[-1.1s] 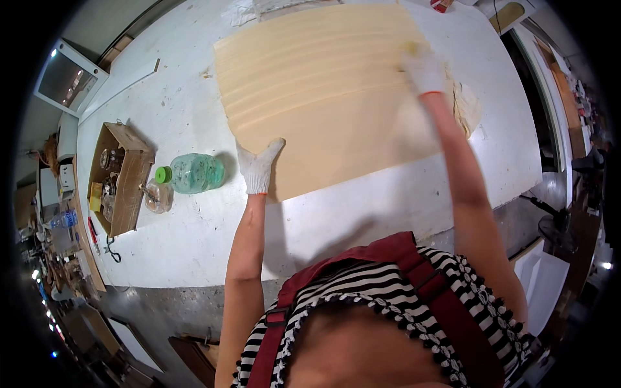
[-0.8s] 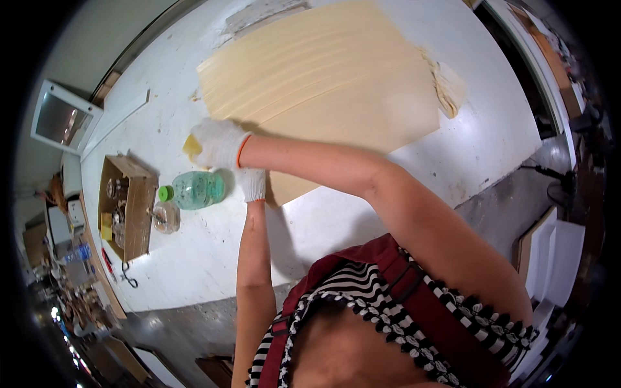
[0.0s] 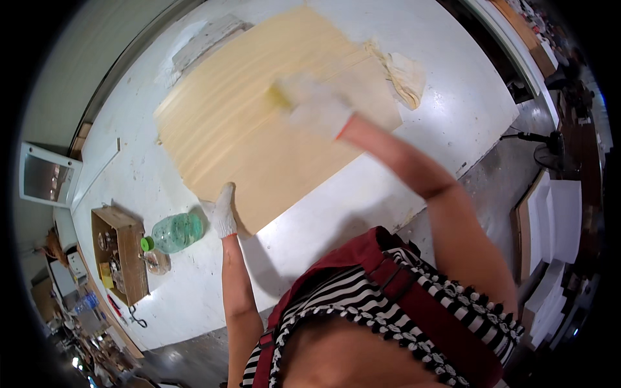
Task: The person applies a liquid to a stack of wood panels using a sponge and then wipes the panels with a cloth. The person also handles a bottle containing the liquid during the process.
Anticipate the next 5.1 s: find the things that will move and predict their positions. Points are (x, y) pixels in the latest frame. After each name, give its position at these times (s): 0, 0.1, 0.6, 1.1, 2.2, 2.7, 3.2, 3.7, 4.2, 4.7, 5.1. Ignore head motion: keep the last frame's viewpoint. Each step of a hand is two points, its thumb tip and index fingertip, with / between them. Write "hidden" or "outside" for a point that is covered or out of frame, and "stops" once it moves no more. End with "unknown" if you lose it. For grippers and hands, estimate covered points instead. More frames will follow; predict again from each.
yellow sponge: (278, 97) (264, 118) (381, 50) (178, 207) (277, 139) (231, 245) (192, 280) (192, 286) stops
cream wiping cloth: (404, 78) (404, 78) (404, 78) (404, 78) (404, 78) (404, 78) (400, 72) (357, 70) (186, 161) (308, 47) (282, 50)
left hand: (230, 184)/(208, 177) (229, 186)/(208, 178) (241, 185)/(218, 182) (248, 187)/(224, 181) (242, 199)/(204, 198) (231, 257)/(224, 239) (186, 289)/(183, 300) (246, 195)/(214, 184) (249, 192)/(214, 186) (244, 193)/(221, 186) (243, 196)/(221, 189)
right hand: (284, 107)/(283, 88) (274, 129)/(265, 105) (381, 47)/(388, 38) (181, 207)/(181, 185) (284, 129)/(274, 124) (336, 157)/(336, 143) (406, 65)/(419, 61) (347, 66)/(355, 46) (191, 196)/(186, 185) (305, 51)/(300, 42) (302, 44)/(306, 44)

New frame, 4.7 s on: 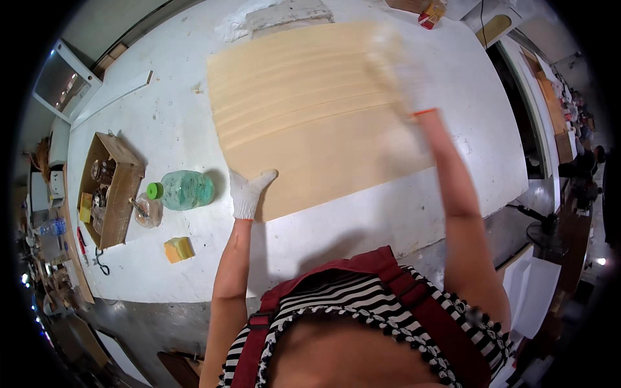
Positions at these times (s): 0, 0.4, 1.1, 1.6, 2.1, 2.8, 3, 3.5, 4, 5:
cream wiping cloth: (390, 63) (358, 53) (430, 70) (271, 102) (451, 59) (154, 95) (226, 69) (408, 20) (252, 38) (361, 18)
right hand: (386, 65)/(384, 55) (379, 57)/(380, 58) (444, 83)/(447, 78) (286, 131)/(274, 115) (473, 43)/(464, 40) (168, 83)/(177, 81) (232, 61)/(233, 50) (419, 15)/(420, 18) (248, 45)/(254, 38) (378, 32)/(372, 17)

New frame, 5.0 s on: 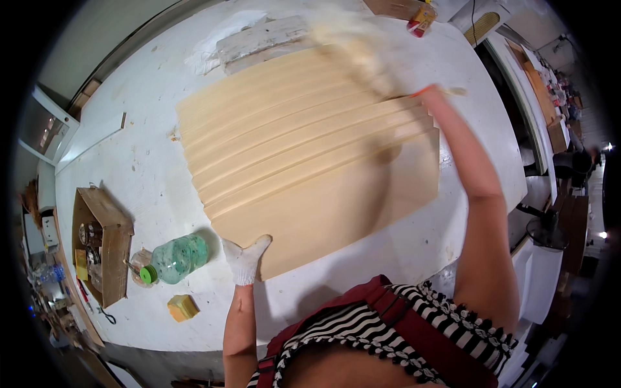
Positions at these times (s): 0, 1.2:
cream wiping cloth: (351, 44) (465, 130)
right hand: (370, 56)/(362, 37) (473, 119)/(477, 107)

